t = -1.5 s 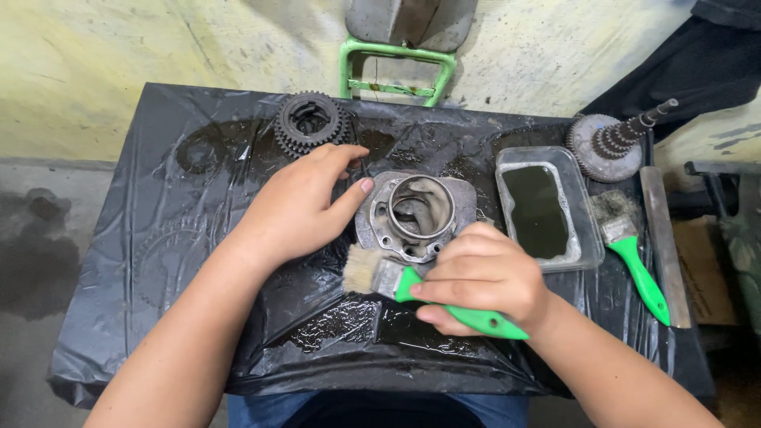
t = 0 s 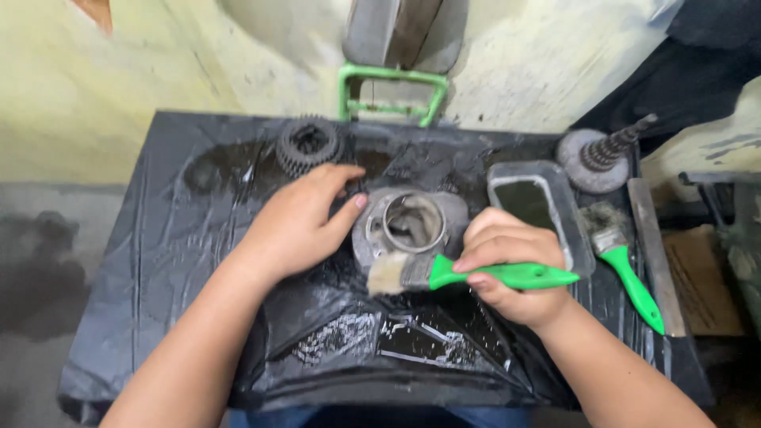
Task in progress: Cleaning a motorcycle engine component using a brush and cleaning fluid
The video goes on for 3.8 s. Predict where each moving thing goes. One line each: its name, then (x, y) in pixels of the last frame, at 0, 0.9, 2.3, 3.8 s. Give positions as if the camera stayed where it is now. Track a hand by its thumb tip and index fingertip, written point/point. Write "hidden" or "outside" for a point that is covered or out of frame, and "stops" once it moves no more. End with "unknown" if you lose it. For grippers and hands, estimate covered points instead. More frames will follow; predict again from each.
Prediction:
green-handled paintbrush with pale bristles: (464, 275) (494, 207) (522, 184) (527, 216)
right hand: (466, 279)/(456, 273) (507, 190)/(488, 202) (571, 158)/(526, 164) (564, 191)/(529, 225)

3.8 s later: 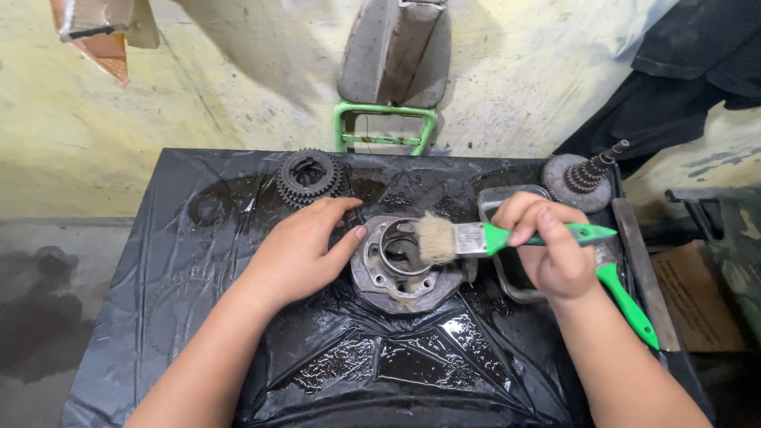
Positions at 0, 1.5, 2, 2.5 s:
green-handled paintbrush with pale bristles: (511, 238) (541, 201) (437, 189) (433, 177)
left hand: (359, 231)/(359, 203) (359, 230)/(361, 205) (325, 200)/(356, 197) (330, 200)/(359, 199)
right hand: (543, 214)/(514, 246) (551, 208)/(540, 195) (418, 184)/(427, 190) (420, 161)/(426, 178)

